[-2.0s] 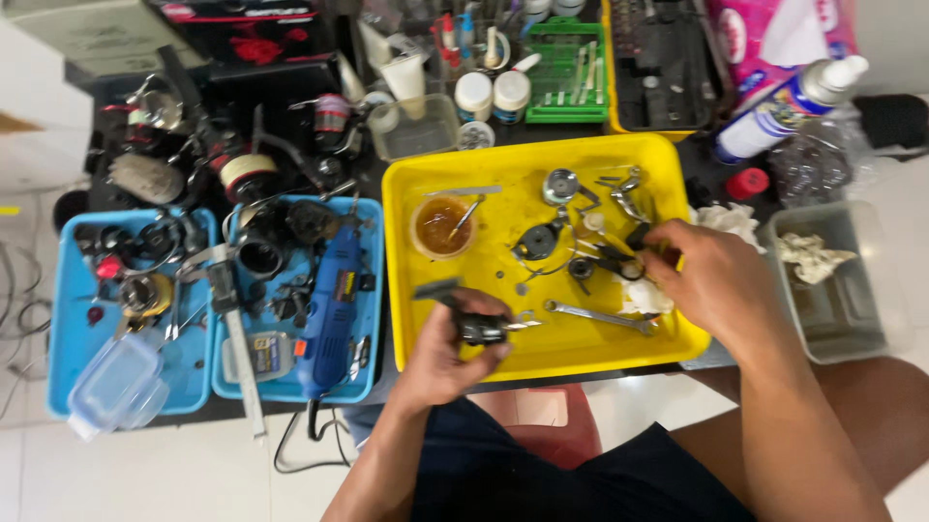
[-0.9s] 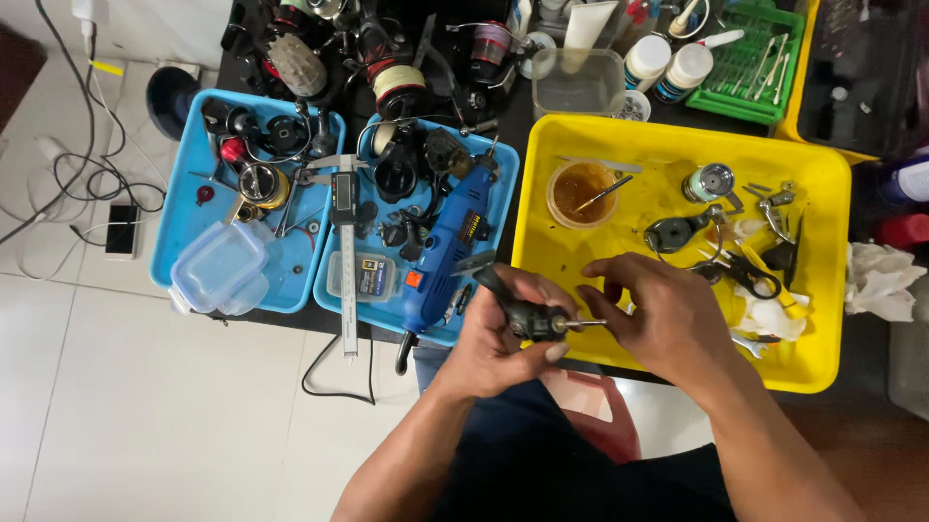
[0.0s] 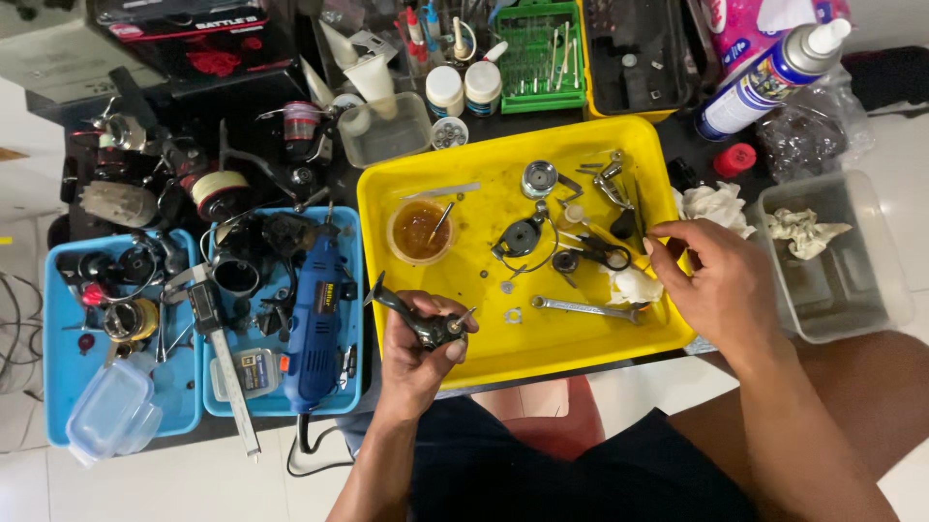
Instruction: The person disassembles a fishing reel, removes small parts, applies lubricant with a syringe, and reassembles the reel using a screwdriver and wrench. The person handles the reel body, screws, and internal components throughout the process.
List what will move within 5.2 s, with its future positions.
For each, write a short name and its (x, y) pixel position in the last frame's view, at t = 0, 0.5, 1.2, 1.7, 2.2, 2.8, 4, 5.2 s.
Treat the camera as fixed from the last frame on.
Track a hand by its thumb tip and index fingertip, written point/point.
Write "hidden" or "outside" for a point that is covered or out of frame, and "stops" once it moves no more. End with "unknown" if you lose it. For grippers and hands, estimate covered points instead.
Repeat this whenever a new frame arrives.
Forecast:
dark fishing reel body: (430, 329) (430, 330) (443, 343) (257, 381) (225, 386) (240, 380) (259, 388) (263, 358)
left hand: (461, 342)/(433, 315) (461, 343)/(429, 317) (477, 359)/(450, 332) (271, 387)/(249, 362) (226, 396)/(216, 368) (245, 391)/(232, 363) (278, 401)/(249, 371) (280, 374)/(242, 337)
right hand: (652, 243)/(654, 234) (661, 237)/(665, 222) (597, 275)/(598, 258) (391, 384)/(385, 369) (350, 398)/(324, 388) (332, 393)/(318, 393) (347, 418)/(356, 415) (379, 388)/(374, 391)

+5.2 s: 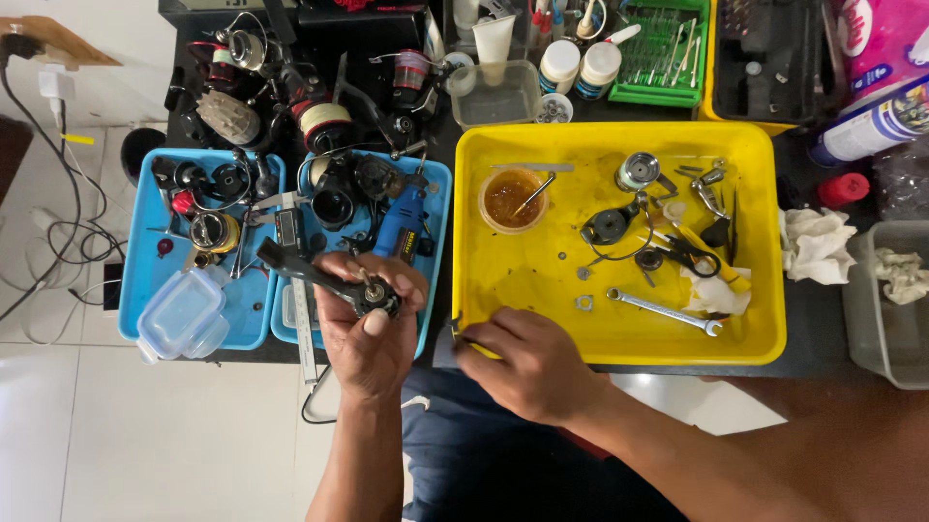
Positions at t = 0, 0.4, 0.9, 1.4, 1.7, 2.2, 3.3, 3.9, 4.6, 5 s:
dark fishing reel body: (367, 294) (418, 288) (537, 284) (543, 278) (546, 282) (545, 280) (541, 282) (534, 289) (584, 302) (593, 315)
silver combination wrench: (663, 310) (663, 310) (663, 310) (663, 310) (663, 310) (663, 310) (663, 310) (649, 309) (671, 375) (646, 398)
left hand: (382, 312)/(349, 271) (439, 304)/(398, 268) (562, 299)/(538, 271) (567, 292)/(543, 267) (570, 295)/(545, 269) (568, 294)/(546, 266) (566, 295)/(541, 268) (564, 305)/(537, 270) (605, 326)/(587, 283) (607, 346)/(595, 295)
right hand: (462, 348)/(456, 349) (444, 328)/(437, 330) (695, 263)/(712, 251) (677, 274)/(696, 257) (699, 271)/(708, 256) (798, 238)/(802, 228) (745, 279)/(751, 271) (661, 329)/(661, 311) (726, 439)/(699, 421) (670, 445)/(681, 420)

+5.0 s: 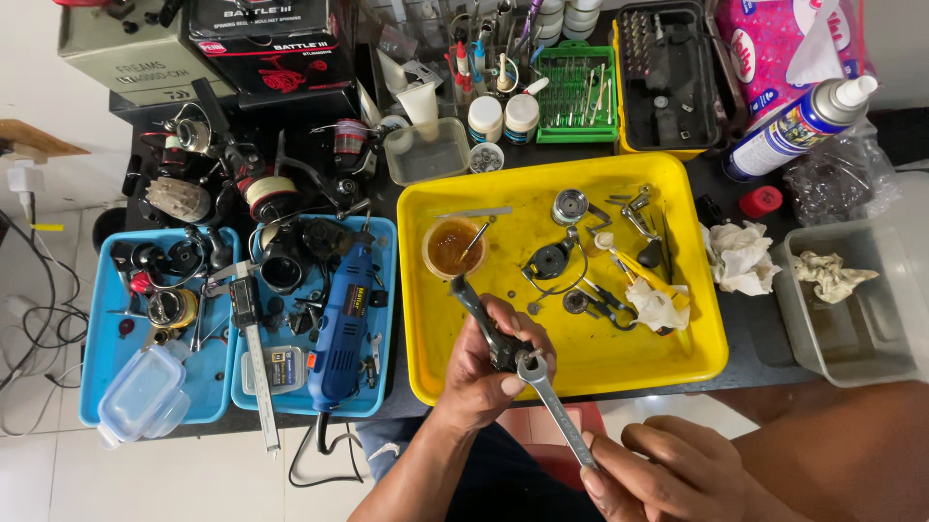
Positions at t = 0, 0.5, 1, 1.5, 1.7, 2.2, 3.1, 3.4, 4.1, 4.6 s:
dark fishing reel body: (507, 351) (504, 330) (528, 344) (540, 350) (538, 355) (504, 338) (561, 369) (572, 377) (558, 355) (556, 353)
silver combination wrench: (566, 426) (636, 430) (648, 359) (617, 372) (616, 374) (633, 327) (618, 335) stops
left hand: (519, 381)/(510, 331) (514, 352)/(504, 313) (556, 366)/(529, 329) (567, 379)/(552, 339) (562, 385)/(549, 342) (535, 357)/(512, 322) (580, 364)/(568, 348) (585, 368)/(571, 349) (582, 375)/(553, 350) (586, 375)/(561, 351)
right hand: (588, 472)/(596, 445) (646, 449)/(650, 438) (646, 368)/(621, 376) (586, 382)/(605, 397) (583, 382)/(606, 391) (609, 326)/(615, 323) (581, 341)/(598, 366) (579, 336)/(607, 365) (582, 349)/(594, 372) (591, 362)/(612, 371)

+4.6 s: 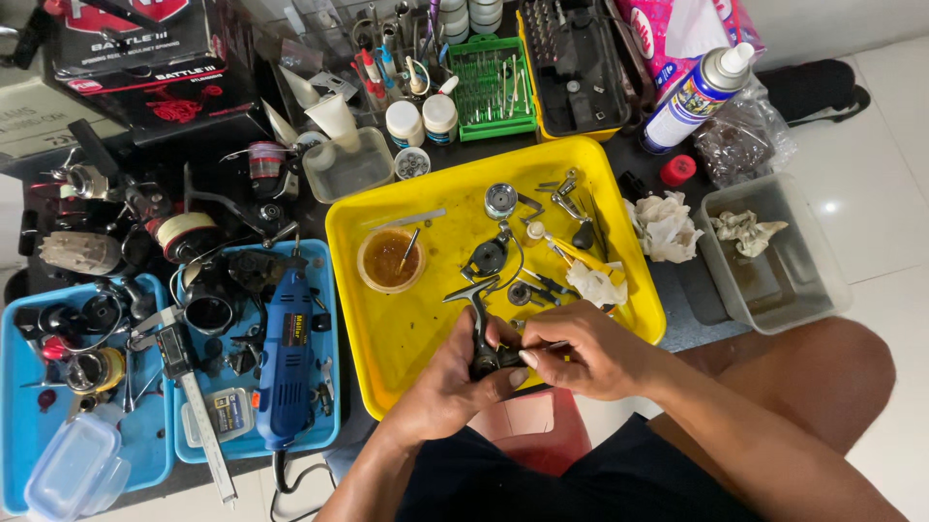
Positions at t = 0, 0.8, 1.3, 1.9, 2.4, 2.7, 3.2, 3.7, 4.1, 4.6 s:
dark fishing reel body: (492, 355) (492, 349) (484, 337) (462, 315) (447, 328) (446, 335) (475, 332) (488, 308) (487, 309) (479, 317)
left hand: (523, 372)/(497, 351) (522, 361)/(489, 340) (511, 349)/(481, 325) (429, 283)/(468, 292) (443, 284)/(460, 302) (448, 286)/(466, 306) (443, 292)/(469, 303) (443, 293)/(470, 272) (441, 307)/(470, 276) (434, 303)/(465, 281)
right hand: (525, 359)/(549, 363) (520, 343)/(541, 355) (519, 324)/(527, 345) (556, 316)/(551, 329) (545, 329)/(538, 334) (539, 332)/(540, 338) (539, 327)/(545, 335) (533, 325)/(545, 333) (532, 322)/(546, 333) (539, 313)/(551, 324)

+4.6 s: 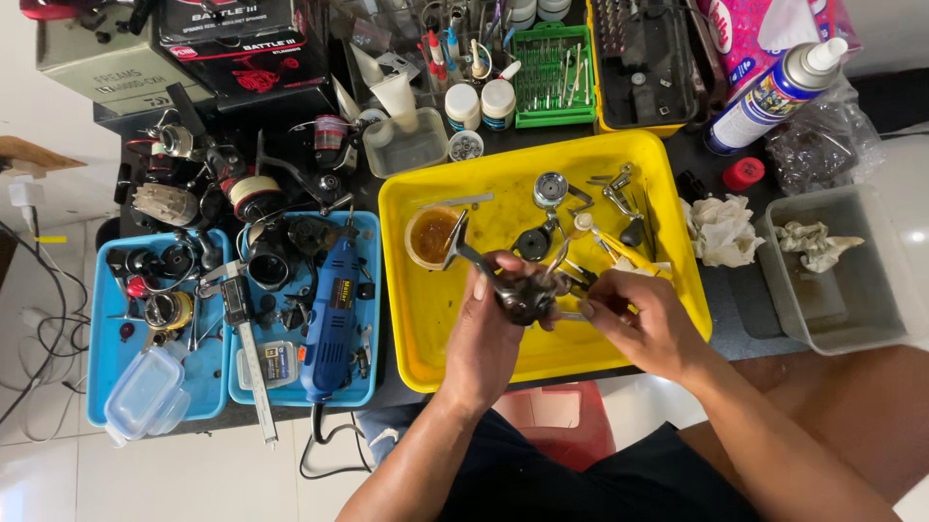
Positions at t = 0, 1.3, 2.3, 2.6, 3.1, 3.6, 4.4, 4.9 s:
dark fishing reel body: (523, 299) (422, 324) (448, 328) (487, 335) (504, 330) (499, 336) (499, 341) (477, 314)
metal reel crank handle with black knob: (623, 202) (623, 202) (588, 285) (554, 317) (557, 316) (543, 328) (561, 326) (530, 321)
left hand: (480, 280)/(512, 263) (408, 280)/(435, 297) (442, 273)/(459, 310) (474, 278)/(497, 313) (491, 270)/(556, 278) (494, 275)/(502, 310) (494, 276)/(516, 310) (463, 262)/(478, 289)
right hand: (582, 304)/(593, 316) (639, 241)/(648, 235) (596, 299)/(577, 286) (557, 332)/(545, 312) (552, 332)/(548, 305) (550, 334)/(547, 320) (552, 263)/(546, 290) (549, 341)/(552, 332)

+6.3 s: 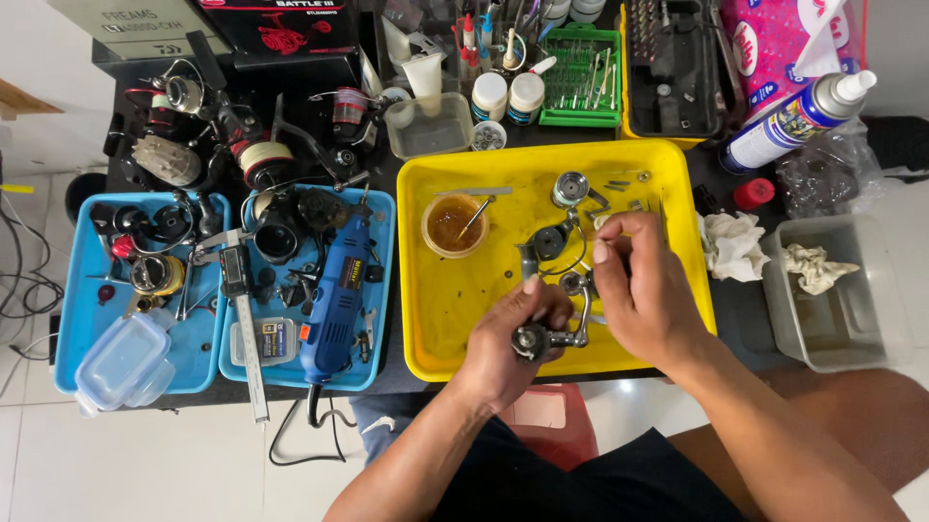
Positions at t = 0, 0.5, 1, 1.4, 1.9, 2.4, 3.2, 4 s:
dark fishing reel body: (530, 338) (525, 340) (496, 330) (510, 339) (522, 330) stops
metal reel crank handle with black knob: (586, 312) (586, 316) (565, 316) (580, 309) (586, 291) (591, 308) (585, 370) (561, 320)
left hand: (533, 278)/(535, 313) (531, 282)/(532, 316) (501, 268)/(505, 304) (514, 277)/(515, 311) (521, 270)/(525, 308) (533, 266)/(529, 307) (553, 280)/(544, 314) (533, 285)/(541, 313)
right hand: (611, 249)/(606, 242) (612, 259)/(607, 252) (588, 295)/(586, 284) (589, 322)/(593, 273) (566, 314)/(561, 300) (572, 325)/(570, 312) (582, 363)/(566, 364) (557, 332)/(554, 348)

